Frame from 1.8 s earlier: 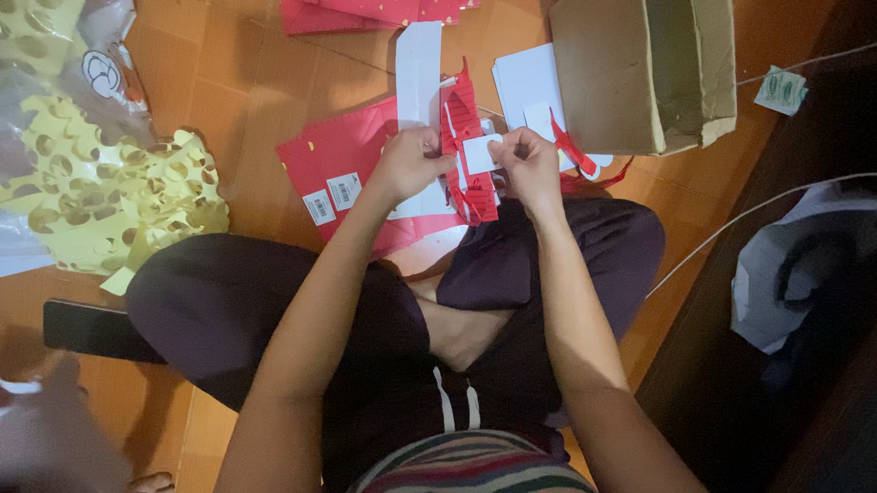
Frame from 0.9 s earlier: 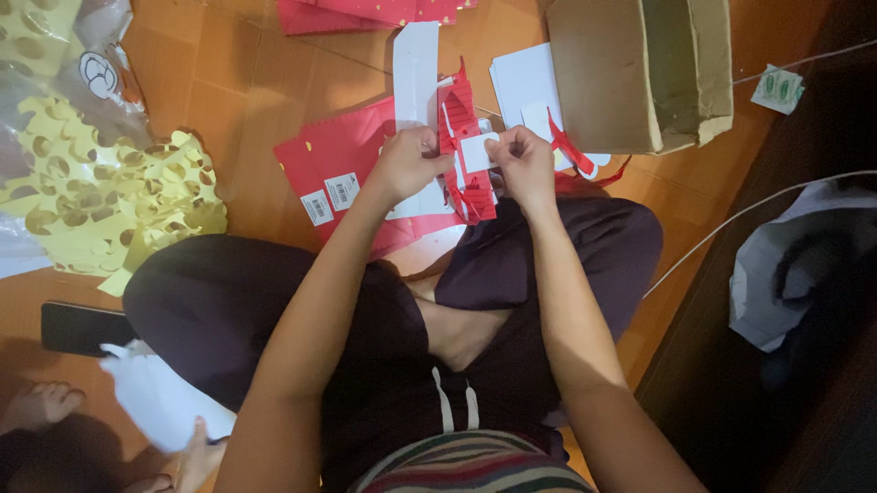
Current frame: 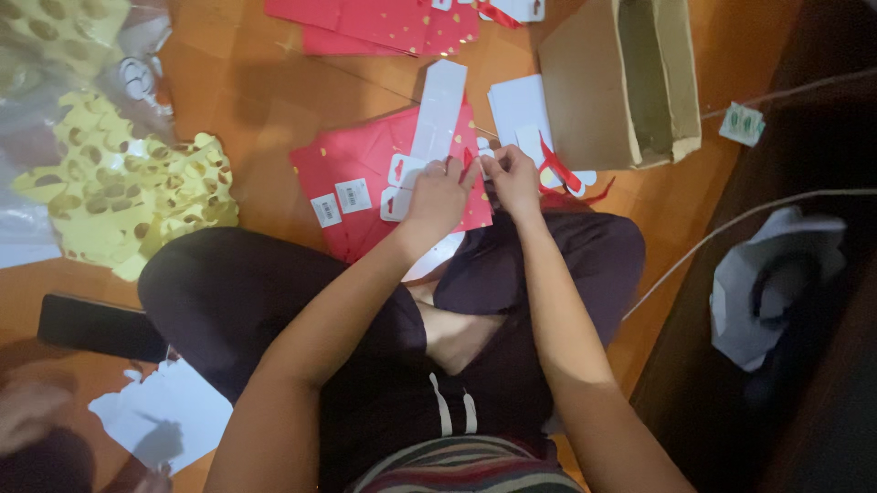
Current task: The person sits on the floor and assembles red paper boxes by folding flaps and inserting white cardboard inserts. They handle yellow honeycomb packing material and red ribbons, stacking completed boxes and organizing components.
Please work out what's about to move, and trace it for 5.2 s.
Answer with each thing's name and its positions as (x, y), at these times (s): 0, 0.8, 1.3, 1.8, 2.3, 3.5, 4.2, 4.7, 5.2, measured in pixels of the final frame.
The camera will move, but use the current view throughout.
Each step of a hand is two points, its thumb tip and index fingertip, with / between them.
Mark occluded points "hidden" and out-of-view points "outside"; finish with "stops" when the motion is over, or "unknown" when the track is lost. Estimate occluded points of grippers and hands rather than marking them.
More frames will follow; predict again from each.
red gift bag with gold hearts: (395, 171) (381, 179) (433, 138) (381, 27) (381, 27) (381, 27) (381, 27) hidden hidden
red gift bag with gold hearts: (311, 181) (311, 181) (311, 181) (311, 181) (311, 181) (360, 176) (413, 96) (380, 16) (380, 16)
white backing strip of hang tabs: (433, 130) (431, 132) (347, 80) (346, 78) (439, 111) (410, 128) (349, 75) (395, 62) (420, 118)
white plastic hang tab: (485, 160) (492, 151) (527, 136) (469, 4) (469, 4) (469, 4) hidden hidden hidden
left hand: (459, 191)/(474, 160) (425, 187)/(407, 107) (353, 109)/(342, 66) (361, 107)/(356, 80) (426, 136)/(425, 120) (393, 136)/(386, 117) (338, 82)/(341, 48) (379, 80)/(383, 63) (407, 122)/(410, 112)
right hand: (486, 158)/(493, 163) (488, 150)/(492, 153) (519, 127)/(518, 123) (487, 44)/(497, 24) (488, 156)/(482, 151) (432, 192)/(439, 185) (490, 126)/(493, 125) (491, 118)/(491, 108) (477, 157)/(461, 147)

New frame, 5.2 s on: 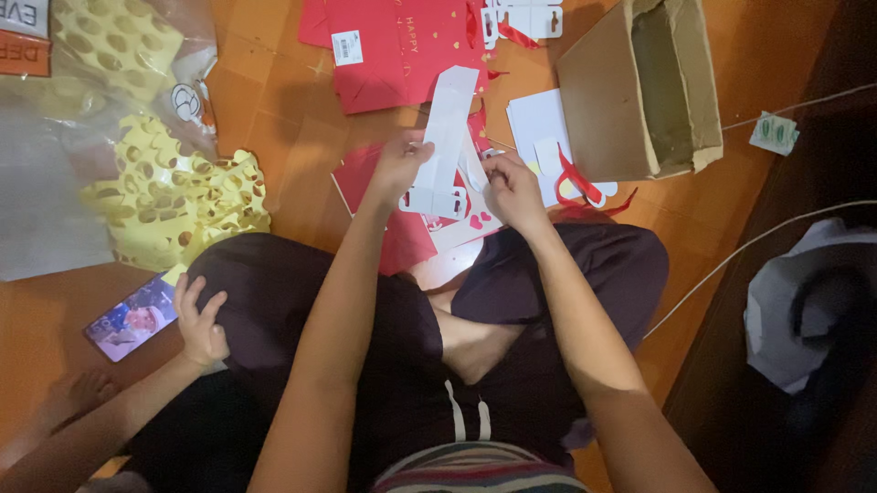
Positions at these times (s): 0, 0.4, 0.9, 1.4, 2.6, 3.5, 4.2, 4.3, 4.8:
pale pink gift bag with toaster print: (436, 223) (436, 249) (453, 250) (463, 242) (474, 233) (454, 206) stops
white backing strip of hang tabs: (444, 144) (448, 151) (448, 150) (449, 149) (444, 147) (471, 129) (495, 136) (509, 123) (492, 139)
white plastic hang tab: hidden hidden hidden hidden hidden (483, 188) (475, 203) (476, 205) (481, 209)
left hand: (432, 148)/(435, 139) (433, 153)/(433, 146) (432, 152)/(431, 147) (432, 151)/(432, 146) (428, 145)/(430, 135) (463, 158)/(460, 147) (453, 144)/(473, 156) (456, 147)/(479, 156) (457, 151)/(461, 169)
right hand: (498, 177)/(483, 169) (470, 180)/(459, 168) (484, 194)/(476, 192) (500, 180)/(500, 164) (478, 209)/(479, 199) (486, 184)/(484, 183) (483, 198)/(476, 193) (483, 201)/(475, 198) (493, 206)/(491, 206)

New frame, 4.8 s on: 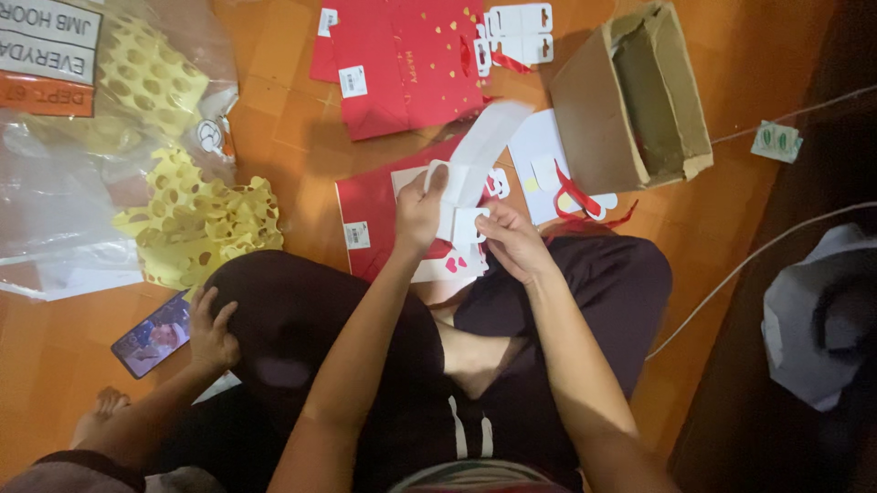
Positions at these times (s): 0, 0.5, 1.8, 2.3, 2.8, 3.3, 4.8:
pale pink gift bag with toaster print: (397, 222) (397, 222) (410, 242) (412, 239) (412, 237) (413, 236) (403, 225)
white backing strip of hang tabs: (474, 157) (405, 236) (443, 164) stops
white plastic hang tab: (470, 225) (495, 203) (483, 222) (496, 216) (482, 225) (482, 223) (474, 214)
left hand: (442, 169)/(450, 186) (380, 222)/(398, 234) (468, 238)/(449, 208) (460, 228)/(452, 205) (458, 231)/(450, 205) (458, 230)/(451, 205) (463, 235)/(464, 209)
right hand: (482, 221)/(479, 222) (505, 204)/(505, 206) (492, 218)/(483, 207) (501, 214)/(505, 216) (485, 222)/(494, 226) (485, 220)/(494, 222) (477, 208)/(484, 208)

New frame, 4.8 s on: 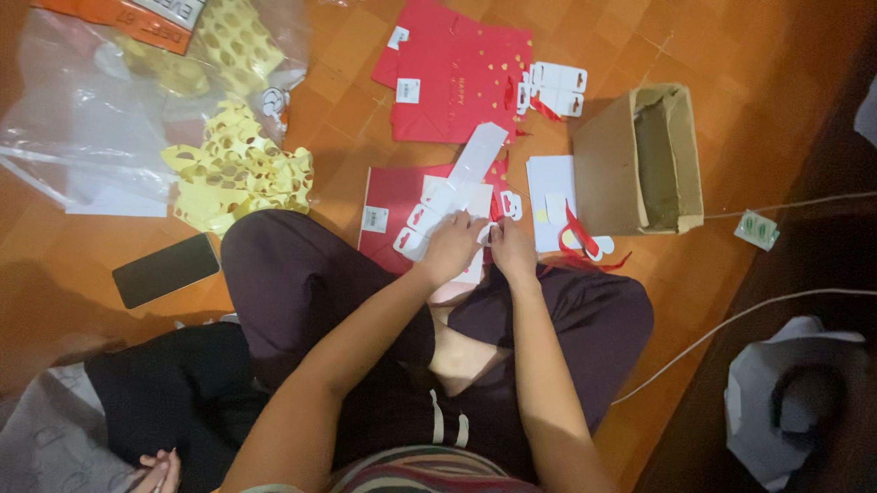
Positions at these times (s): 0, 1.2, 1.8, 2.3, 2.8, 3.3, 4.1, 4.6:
pale pink gift bag with toaster print: (428, 222) (474, 213) (474, 99) (477, 111) stops
white backing strip of hang tabs: (462, 178) (452, 188) (432, 204) (466, 206) (468, 210) (466, 205) (478, 203) (487, 181)
white plastic hang tab: (488, 234) (542, 214) (554, 102) (538, 137) stops
left hand: (478, 246)/(485, 222) (440, 200)/(442, 200) (416, 201)/(422, 202) (456, 212)/(455, 216) (462, 219)/(457, 212) (459, 215)/(456, 211) (477, 231)/(470, 205) (470, 238)/(474, 216)
right hand: (493, 227)/(499, 230) (532, 212)/(538, 209) (558, 113)/(579, 98) (496, 217)/(502, 201) (490, 219)/(495, 202) (492, 217)/(491, 211) (498, 215)/(503, 209) (478, 217)/(477, 195)

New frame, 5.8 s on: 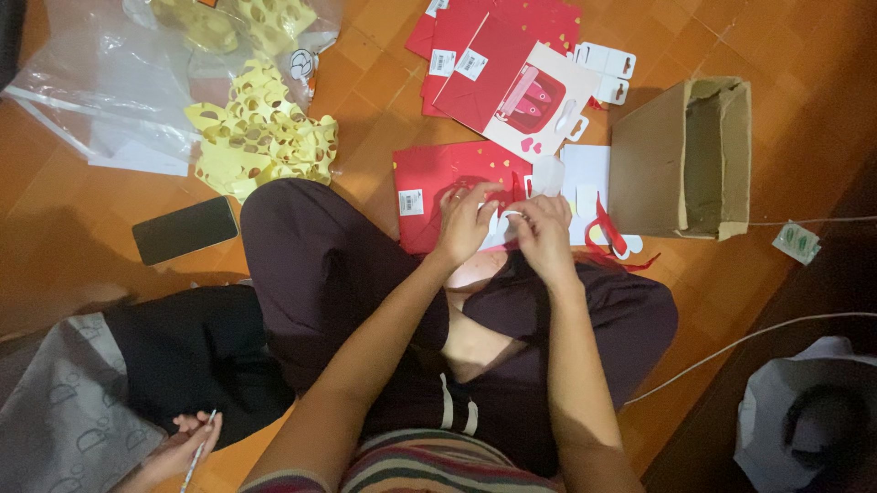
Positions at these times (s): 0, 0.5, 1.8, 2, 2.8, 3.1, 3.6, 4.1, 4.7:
red gift bag with gold hearts: (452, 189) (452, 189) (457, 196) (460, 196) (457, 200) (456, 200) (454, 200) (462, 204) (461, 204)
white backing strip of hang tabs: (504, 223) (510, 221) (533, 277) stops
white plastic hang tab: (514, 216) (544, 222) (531, 228) (527, 235) (547, 234) (531, 247) (524, 258) (564, 241) (545, 220)
left hand: (494, 204)/(499, 188) (495, 214)/(498, 204) (520, 256)/(490, 204) (514, 251)/(495, 206) (486, 225)/(485, 200) (490, 228)/(488, 205) (505, 222)/(494, 202) (514, 235)/(497, 198) (517, 233)/(500, 202)
right hand: (513, 219)/(513, 211) (550, 220)/(549, 218) (544, 218)/(539, 218) (541, 225)/(540, 227) (563, 227)/(560, 229) (545, 237)/(546, 244) (533, 248)/(537, 256) (581, 237)/(579, 236) (555, 223)/(560, 225)

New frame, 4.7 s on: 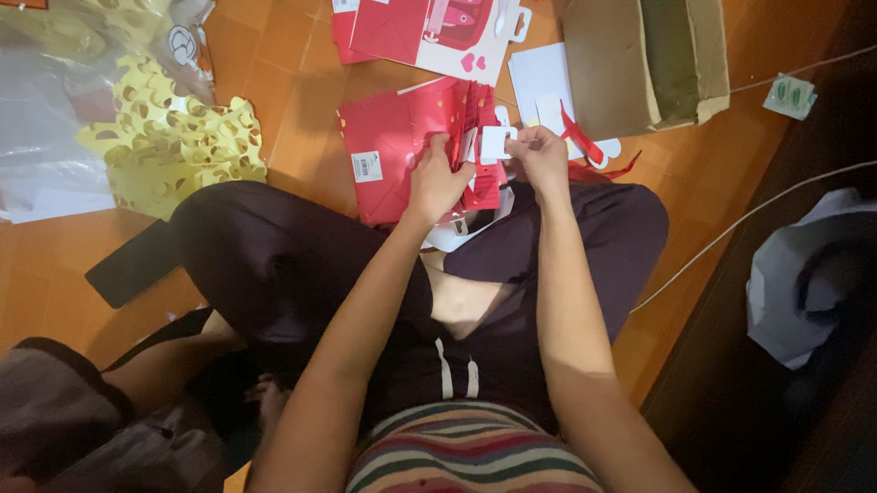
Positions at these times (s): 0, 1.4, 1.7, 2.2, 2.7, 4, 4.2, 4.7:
red gift bag with gold hearts: (411, 148) (413, 150) (413, 151) (412, 151) (412, 152) (418, 147) (418, 162) (456, 82)
white plastic hang tab: (497, 142) (498, 149) (497, 149) (496, 151) (497, 151) (494, 139) (491, 168) (550, 90)
left hand: (470, 166)/(444, 136) (472, 167)/(446, 137) (472, 167)/(446, 136) (472, 168)/(445, 136) (473, 170)/(446, 137) (474, 191)/(467, 144) (440, 161)/(428, 126) (378, 151)/(356, 131)
right hand: (509, 143)/(515, 143) (510, 146)/(514, 146) (510, 146)/(513, 146) (508, 147)/(512, 147) (508, 151)/(513, 150) (493, 146)/(505, 145) (494, 175)/(501, 178) (554, 113)/(557, 111)

